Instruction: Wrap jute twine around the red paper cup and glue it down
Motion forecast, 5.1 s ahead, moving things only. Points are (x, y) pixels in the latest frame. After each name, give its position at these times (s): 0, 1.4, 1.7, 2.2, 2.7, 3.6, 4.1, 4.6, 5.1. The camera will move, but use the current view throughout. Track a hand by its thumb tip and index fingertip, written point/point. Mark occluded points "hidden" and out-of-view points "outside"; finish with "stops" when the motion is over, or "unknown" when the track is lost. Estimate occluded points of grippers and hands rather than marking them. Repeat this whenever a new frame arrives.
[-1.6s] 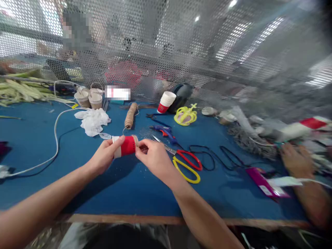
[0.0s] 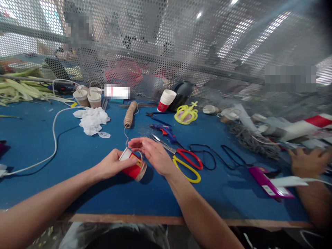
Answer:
red paper cup: (133, 165) (132, 170) (129, 163) (126, 153) (123, 148) stops
blue hot glue gun: (165, 131) (165, 131) (165, 131) (165, 123) (157, 141) (154, 149) stops
jute twine strand: (128, 142) (123, 139) (118, 129) stops
left hand: (138, 159)/(133, 170) (136, 153)/(136, 160) (128, 148)/(125, 162) (121, 142)/(122, 153) (120, 137)/(118, 150) stops
right hand: (142, 140)/(133, 142) (133, 148)/(120, 149) (153, 132)/(150, 135) (166, 133)/(168, 127) (151, 151)/(152, 153) (152, 158)/(155, 161) stops

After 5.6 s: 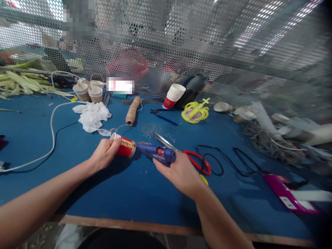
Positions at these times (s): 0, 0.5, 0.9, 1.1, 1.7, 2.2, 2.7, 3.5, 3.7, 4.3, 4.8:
right hand: (157, 158)/(157, 160) (155, 156)/(157, 159) (155, 157)/(158, 160) (155, 157)/(158, 160) (155, 158)/(160, 162) stops

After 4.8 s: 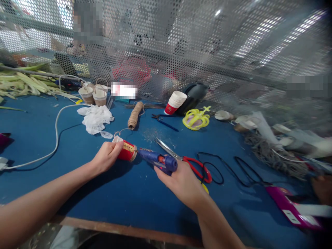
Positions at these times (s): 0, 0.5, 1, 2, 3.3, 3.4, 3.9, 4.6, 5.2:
red paper cup: (126, 151) (126, 151) (126, 150) (127, 154) (130, 163) stops
blue hot glue gun: (158, 160) (158, 161) (158, 162) (171, 130) (171, 135) stops
jute twine strand: (122, 130) (122, 130) (122, 130) (122, 130) (152, 145) (151, 146) (151, 146) (147, 146) (145, 145)
left hand: (123, 141)/(118, 156) (124, 141)/(117, 156) (123, 141)/(120, 155) (122, 147)/(116, 162) (130, 151)/(130, 166) (131, 152)/(129, 167) (131, 151)/(128, 166) (129, 153)/(126, 170) (126, 154)/(121, 174)
right hand: (158, 166)/(160, 169) (158, 167)/(161, 172) (157, 170)/(161, 175) (168, 129)/(171, 136) (147, 146)/(143, 142) (151, 144)/(146, 144) (148, 145)/(148, 142) (143, 145)/(143, 144) (140, 148)/(139, 147)

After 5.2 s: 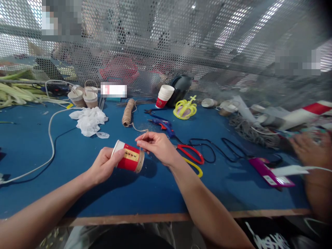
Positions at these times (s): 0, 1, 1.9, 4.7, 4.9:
red paper cup: (129, 157) (120, 147) (126, 150) (132, 157) (132, 157)
blue hot glue gun: (164, 126) (164, 126) (164, 126) (161, 121) (156, 123)
long translucent glue stick: hidden hidden hidden (103, 103) (114, 92)
jute twine strand: (141, 140) (134, 136) (142, 142) (137, 138) (137, 138)
left hand: (124, 150)/(123, 169) (119, 134)/(126, 144) (123, 139)/(124, 144) (108, 95)/(109, 98) (116, 97)/(116, 97)
right hand: (136, 143)/(136, 142) (130, 149)/(135, 147) (144, 135)/(143, 138) (156, 129)/(154, 127) (154, 132)/(154, 125)

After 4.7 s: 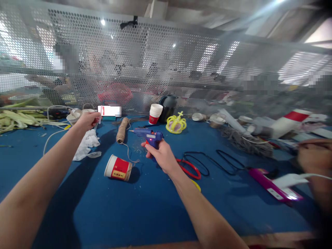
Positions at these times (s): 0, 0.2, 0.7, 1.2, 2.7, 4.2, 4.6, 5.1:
red paper cup: (119, 168) (119, 168) (119, 168) (119, 168) (119, 168) (118, 171) (114, 158) (109, 152)
blue hot glue gun: (150, 136) (146, 138) (145, 143) (147, 148) (131, 148) (156, 137) (145, 152) (145, 159)
long translucent glue stick: (98, 122) (106, 112) (155, 132) (176, 150) (178, 141) (212, 151) (203, 158) (204, 171)
left hand: (103, 115)/(104, 118) (109, 116)/(109, 116) (151, 142)/(152, 141) (154, 144)/(158, 144) (147, 170)/(144, 164) (117, 160)/(110, 161) (117, 155)/(118, 156) (112, 157)/(114, 150)
right hand: (146, 144)/(145, 142) (145, 147)/(145, 140) (145, 150)/(144, 141) (144, 151)/(143, 146) (158, 139)/(158, 142) (146, 142)/(148, 143) (140, 161)/(141, 162) (139, 167)/(141, 165)

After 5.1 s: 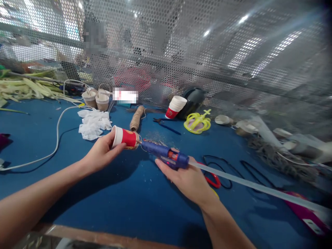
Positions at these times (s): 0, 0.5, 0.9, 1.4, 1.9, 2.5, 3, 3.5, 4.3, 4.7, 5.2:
red paper cup: (126, 138) (126, 147) (134, 159) (140, 178) (127, 152) stops
blue hot glue gun: (165, 154) (171, 152) (169, 146) (157, 152) (166, 153) (159, 158) (158, 161) (158, 163) (159, 159) (159, 157) (158, 155)
long translucent glue stick: (257, 187) (260, 182) (228, 170) (217, 164) (259, 176) (252, 173) (251, 174) (253, 179) (256, 179) (257, 174) (252, 171)
jute twine strand: (140, 138) (140, 138) (144, 143) (138, 154) (127, 134) stops
left hand: (128, 144)/(129, 137) (127, 139)/(126, 142) (136, 153)/(134, 154) (147, 164)/(141, 168) (127, 142)/(126, 147) (126, 141)/(123, 148) stops
right hand: (158, 161)/(160, 159) (160, 160)/(161, 162) (159, 148)/(153, 146) (150, 157)/(144, 154) (158, 160)/(160, 166) (153, 166)/(158, 173) (153, 169)/(161, 180) (154, 168)/(160, 178) (154, 167)/(157, 174) (154, 164)/(160, 175) (154, 162)/(159, 173)

